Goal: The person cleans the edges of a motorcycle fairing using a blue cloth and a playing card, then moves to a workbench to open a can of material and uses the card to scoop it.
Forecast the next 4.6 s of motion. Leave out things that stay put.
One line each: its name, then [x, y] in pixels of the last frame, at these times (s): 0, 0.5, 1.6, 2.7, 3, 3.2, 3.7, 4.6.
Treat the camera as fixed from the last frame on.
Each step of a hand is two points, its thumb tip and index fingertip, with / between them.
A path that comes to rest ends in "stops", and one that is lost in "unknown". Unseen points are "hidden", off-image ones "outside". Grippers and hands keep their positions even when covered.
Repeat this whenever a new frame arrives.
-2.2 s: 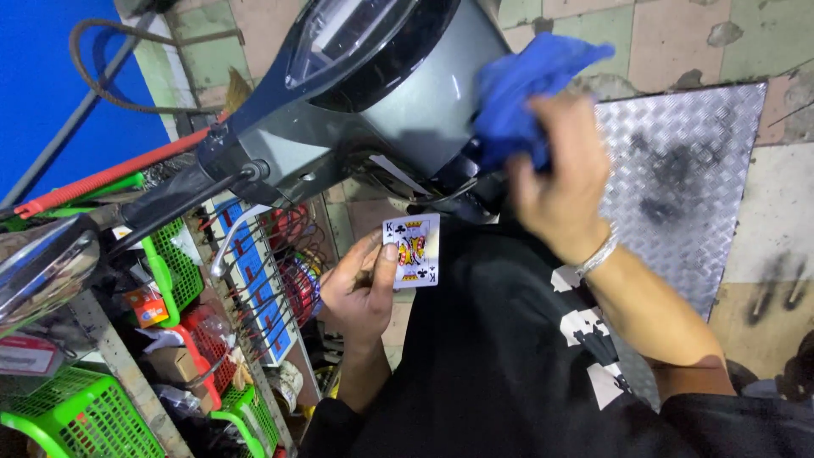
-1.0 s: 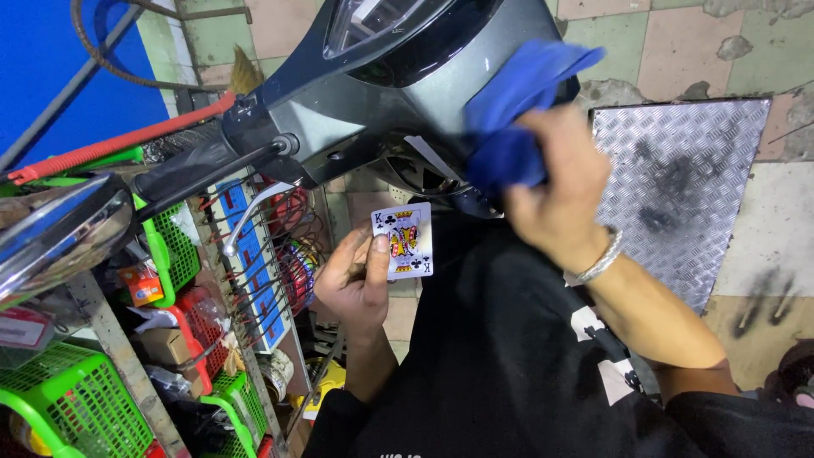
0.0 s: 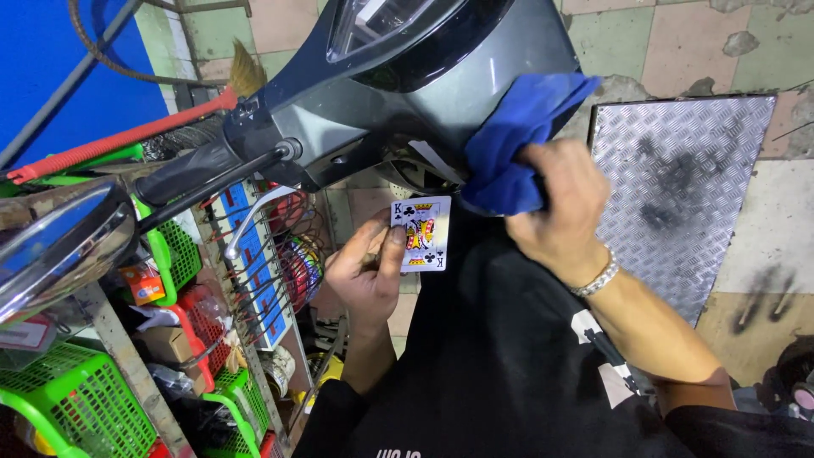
blue cloth: [519, 134] [521, 144] [616, 108] [604, 165] [568, 191] [546, 223] [542, 198] [523, 188]
left hand: [400, 234]/[391, 219] [394, 237]/[387, 219] [396, 234]/[396, 246] [404, 238]/[398, 224] [404, 241]/[399, 226] [401, 236]/[397, 224] stops
right hand: [510, 178]/[521, 155] [506, 184]/[525, 163] [619, 129]/[624, 98] [671, 146]/[628, 150] [623, 181]/[586, 190] [559, 244]/[552, 226] [582, 184]/[568, 186] [520, 212]/[498, 185]

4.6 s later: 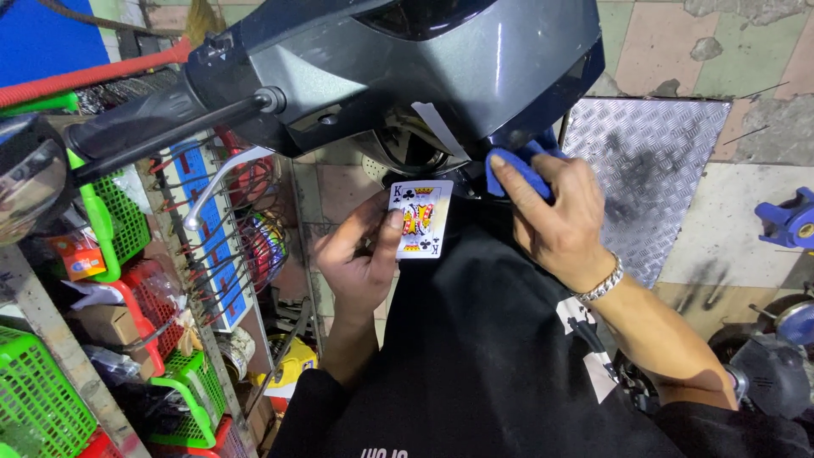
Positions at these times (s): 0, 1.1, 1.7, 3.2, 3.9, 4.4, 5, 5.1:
blue cloth: [524, 168] [536, 166] [529, 160] [528, 169] [535, 160] [668, 83] [551, 81] [523, 78]
left hand: [400, 212]/[396, 196] [405, 212]/[400, 196] [409, 211]/[403, 195] [408, 207]/[401, 191] [418, 208]/[407, 192] [409, 212]/[400, 188] [393, 212]/[381, 189] [392, 216]/[380, 190]
right hand: [518, 193]/[498, 164] [534, 192]/[509, 164] [531, 186]/[508, 159] [526, 187]/[516, 153] [536, 183]/[517, 150] outside [576, 93]/[571, 25] [528, 119]/[551, 31]

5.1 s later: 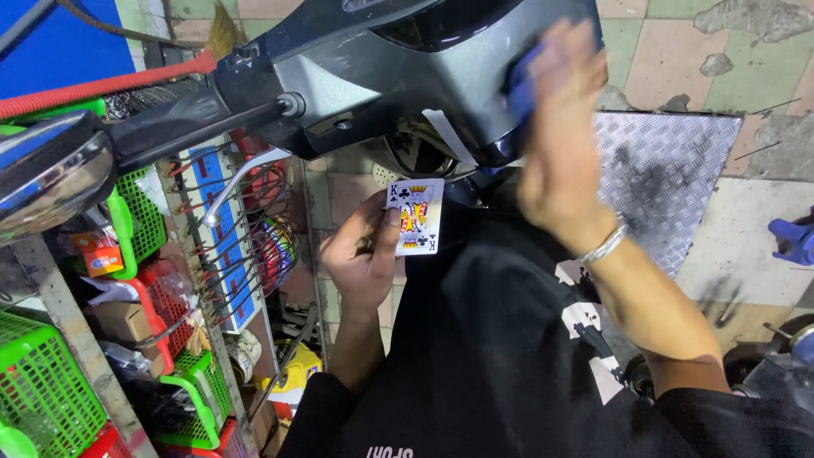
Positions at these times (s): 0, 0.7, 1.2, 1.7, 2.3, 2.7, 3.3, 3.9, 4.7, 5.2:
blue cloth: [523, 87] [483, 135] outside [587, 61] [609, 68] [609, 55] [611, 72] [580, 88] [607, 90] [585, 102]
king of clubs playing card: [415, 216] [415, 204] [412, 199] [404, 198] [428, 216] [487, 239] [567, 220] [574, 220] [559, 235] [474, 245]
left hand: [395, 217]/[385, 192] [396, 200]/[387, 182] [392, 192]/[385, 174] [382, 193]/[384, 192] [407, 215]/[396, 193] [471, 238]/[450, 223] [554, 214]/[534, 198] [558, 215]/[542, 199] [537, 231]/[532, 213] [454, 242]/[445, 221]
right hand: [528, 126]/[549, 43] [467, 172]/[448, 131] [597, 28]/outside [542, 97]/[518, 36] [591, 120]/[549, 60] [638, 42]/[625, 13] [613, 74]/[604, 59] [585, 88]/[569, 74] [599, 109]/[568, 94] [581, 91]/[588, 85]

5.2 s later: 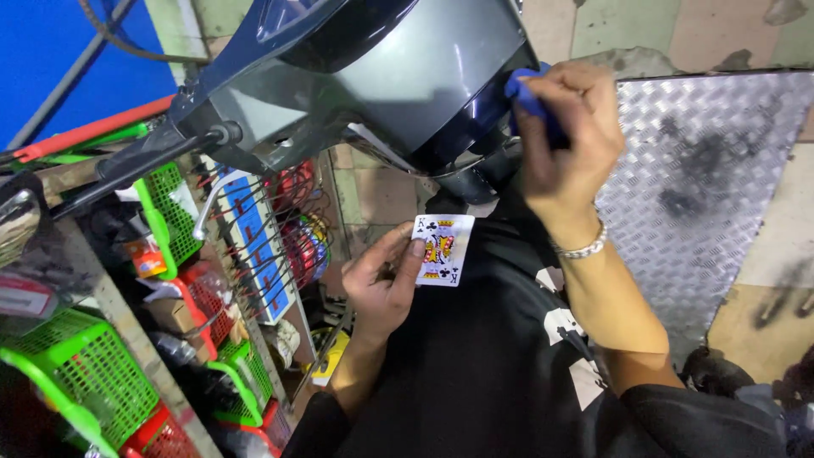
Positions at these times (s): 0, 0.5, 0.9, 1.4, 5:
blue cloth: [529, 99] [540, 108] [504, 118] [531, 100] [487, 191]
king of clubs playing card: [440, 249] [410, 249] [413, 247] [411, 247] [410, 290]
left hand: [420, 247]/[410, 227] [389, 245]/[387, 249] [391, 242]/[391, 224] [389, 246]/[386, 222] [395, 288]/[392, 270]
right hand: [524, 88]/[529, 81] [523, 67]/[539, 72] [477, 103]/[493, 99] [516, 57]/[532, 62] [532, 161]/[536, 168]

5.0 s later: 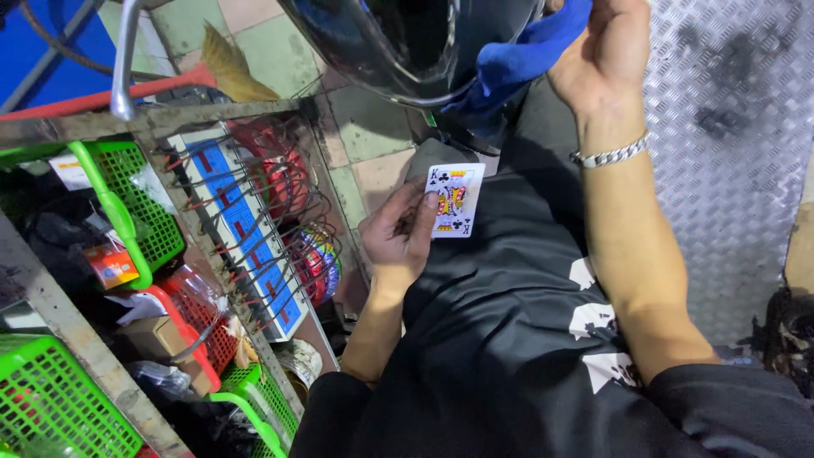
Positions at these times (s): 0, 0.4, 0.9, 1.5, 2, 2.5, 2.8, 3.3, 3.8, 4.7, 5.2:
blue cloth: [528, 53] outside outside outside outside outside outside outside outside outside outside
king of clubs playing card: [453, 200] [526, 130] outside outside outside outside outside outside outside outside outside
left hand: [432, 200]/[423, 179] [502, 128]/[487, 111] outside outside/[779, 17] [808, 34]/[771, 32] outside outside outside outside outside outside
right hand: outside outside outside [786, 89]/[774, 45] outside unknown

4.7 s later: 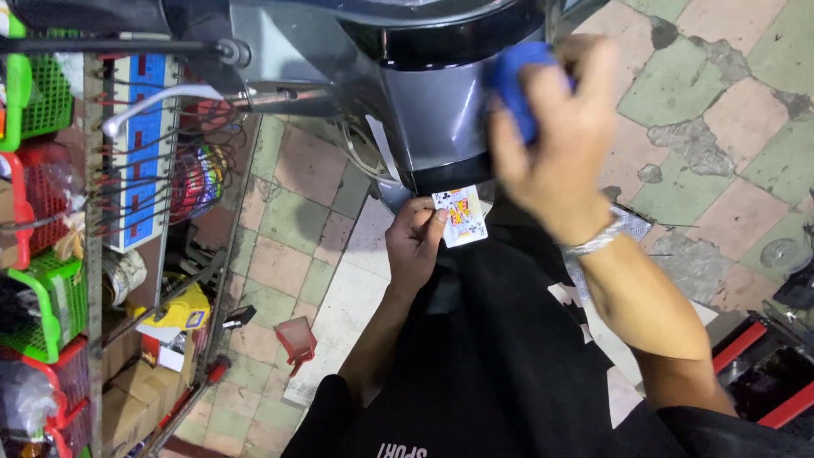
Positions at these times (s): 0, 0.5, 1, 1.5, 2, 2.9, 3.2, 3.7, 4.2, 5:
blue cloth: [521, 83] [498, 106] [477, 126] [590, 107] [568, 240] [785, 156] outside outside outside outside
king of clubs playing card: [459, 215] [462, 206] [461, 219] [463, 206] [508, 203] [725, 103] [741, 106] [747, 97] [777, 73] [804, 75]
left hand: [441, 213]/[437, 227] [443, 201]/[437, 196] [447, 198]/[444, 197] [445, 205]/[443, 200] [491, 200]/[486, 198] [747, 114]/[725, 119] [755, 122]/[734, 129] [757, 120]/[737, 125] [790, 91]/[768, 100] [795, 100]/[787, 108]
right hand: [485, 108]/[511, 92] [467, 123]/[490, 110] [426, 154]/[443, 130] [587, 90]/[610, 98] [570, 205]/[568, 200] [743, 117]/[725, 116] [772, 100]/[752, 115] [787, 87]/[778, 108] outside/[792, 90] outside/[811, 105]

